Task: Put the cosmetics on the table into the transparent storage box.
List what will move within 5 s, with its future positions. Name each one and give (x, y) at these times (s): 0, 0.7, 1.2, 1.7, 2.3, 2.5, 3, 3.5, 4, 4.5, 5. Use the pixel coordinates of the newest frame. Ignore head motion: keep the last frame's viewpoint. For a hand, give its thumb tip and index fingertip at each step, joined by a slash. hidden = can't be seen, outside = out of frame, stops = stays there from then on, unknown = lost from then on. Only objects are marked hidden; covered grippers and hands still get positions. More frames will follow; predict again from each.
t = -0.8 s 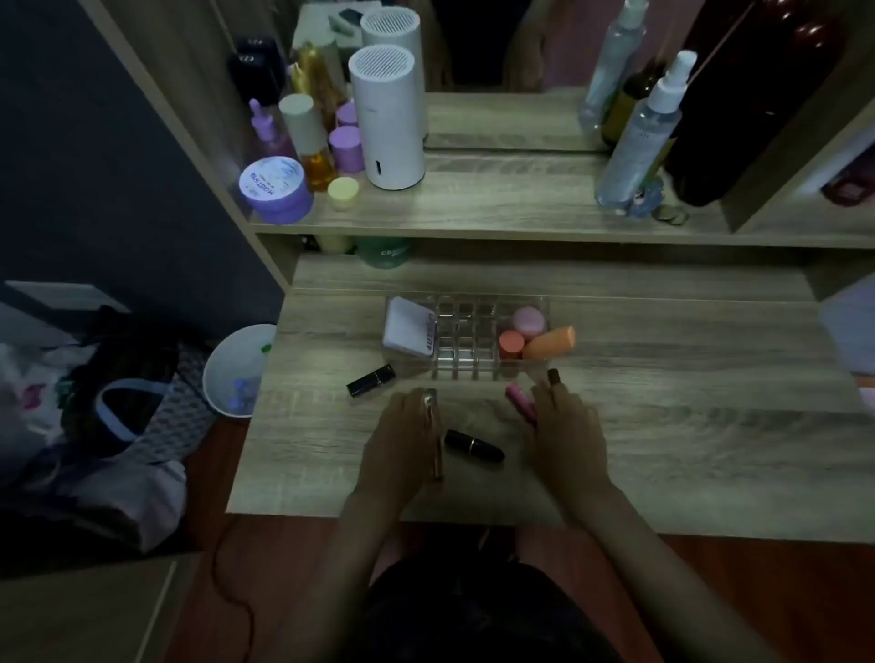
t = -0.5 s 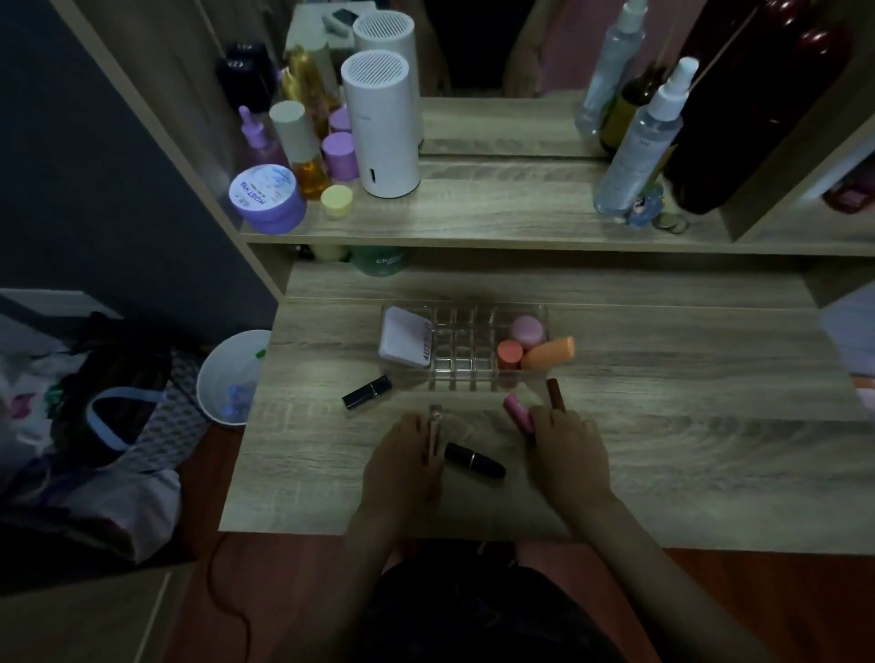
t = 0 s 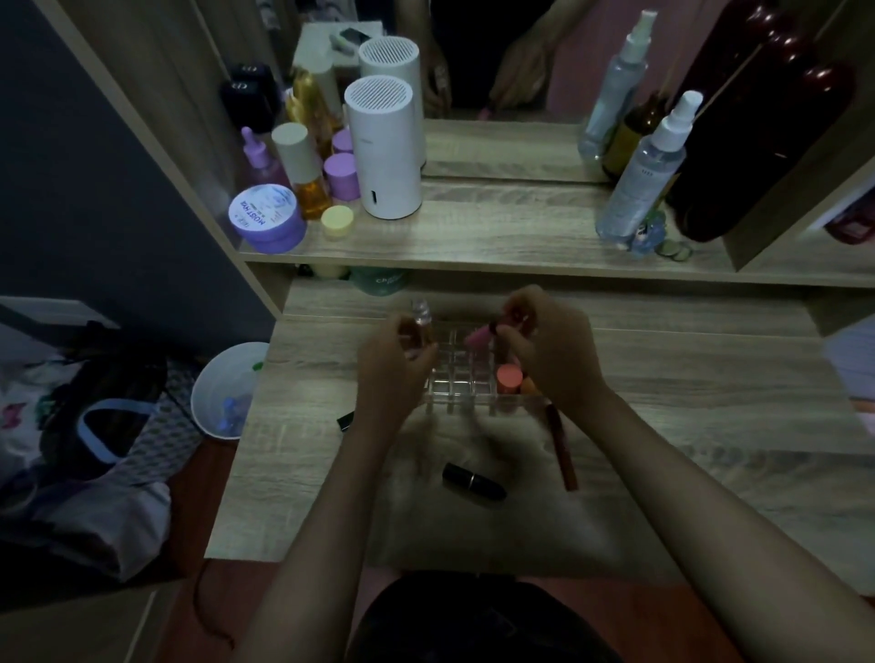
slim lip gloss with silver cap: (424, 328) (439, 320) stops
pink lip gloss tube: (488, 332) (469, 324) stops
slim reddish-brown lipstick: (562, 448) (562, 448) (562, 448) (567, 441) (507, 336) (491, 339) stops
square black lipstick with silver band: (347, 421) (347, 421) (347, 421) (347, 421) (347, 421) (347, 421) (366, 414) (399, 403) (432, 346) (441, 355) hidden
rounded black lipstick: (473, 483) (473, 483) (473, 483) (473, 483) (473, 483) (473, 483) (473, 483) (466, 484) (489, 349) (465, 352) (463, 352)
left hand: (432, 346)/(422, 330) (445, 335)/(441, 314) (441, 340)/(429, 309) (462, 464)/(453, 423) (457, 493)/(468, 460) (450, 486)/(453, 450) (369, 423)/(354, 396) (396, 421)/(390, 404) (433, 356)/(425, 339) (438, 363)/(442, 344) (446, 341)/(443, 318)
right hand: (502, 328)/(507, 314) (470, 327)/(467, 313) (603, 341)/(607, 320) (548, 445)/(553, 404) (511, 338)/(507, 333) (510, 325)/(504, 324) (490, 350)/(489, 328) (484, 524)/(474, 483) (489, 363)/(484, 342) (468, 350)/(459, 344) (501, 320)/(499, 300)

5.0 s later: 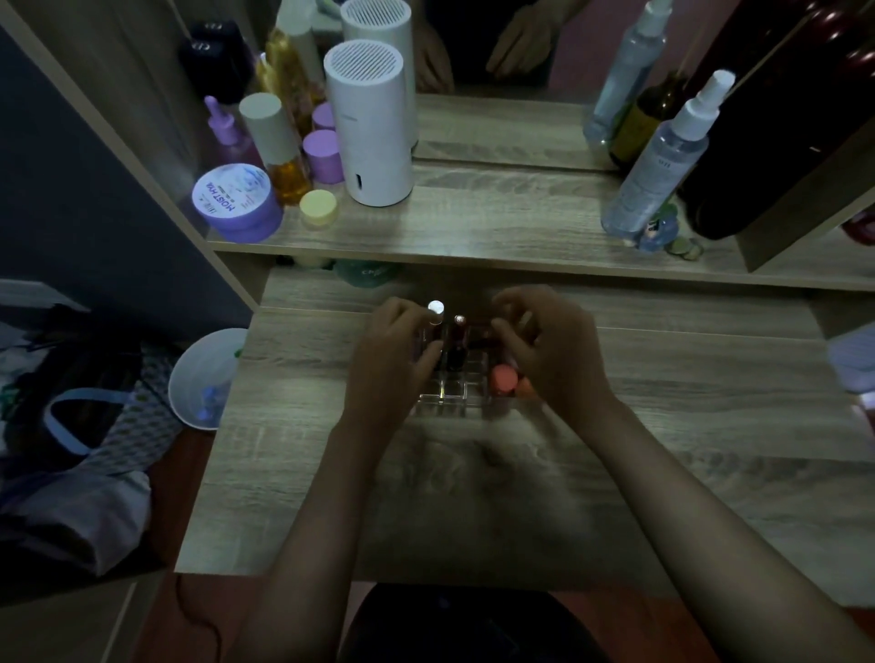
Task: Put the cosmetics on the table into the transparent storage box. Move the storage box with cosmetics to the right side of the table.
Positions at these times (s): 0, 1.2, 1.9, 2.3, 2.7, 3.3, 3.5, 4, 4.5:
square black lipstick with silver band: hidden hidden (435, 357) (435, 358) (432, 357) (454, 368) stops
rounded black lipstick: (457, 354) (457, 354) (457, 354) (455, 356) (454, 356) (481, 370) stops
left hand: (437, 344)/(434, 318) (457, 328)/(454, 293) (427, 358)/(417, 332) (435, 365)/(430, 350) (432, 366)/(427, 346) (440, 364)/(434, 343) (369, 350)/(356, 334) (332, 371)/(373, 368) (380, 376)/(416, 370)
right hand: (498, 324)/(496, 302) (478, 324)/(481, 308) (467, 336)/(472, 325) (459, 343)/(452, 336) (460, 346)/(455, 337) (493, 351)/(488, 344) (582, 340)/(575, 340) (612, 393)/(559, 383) (653, 390)/(592, 380)

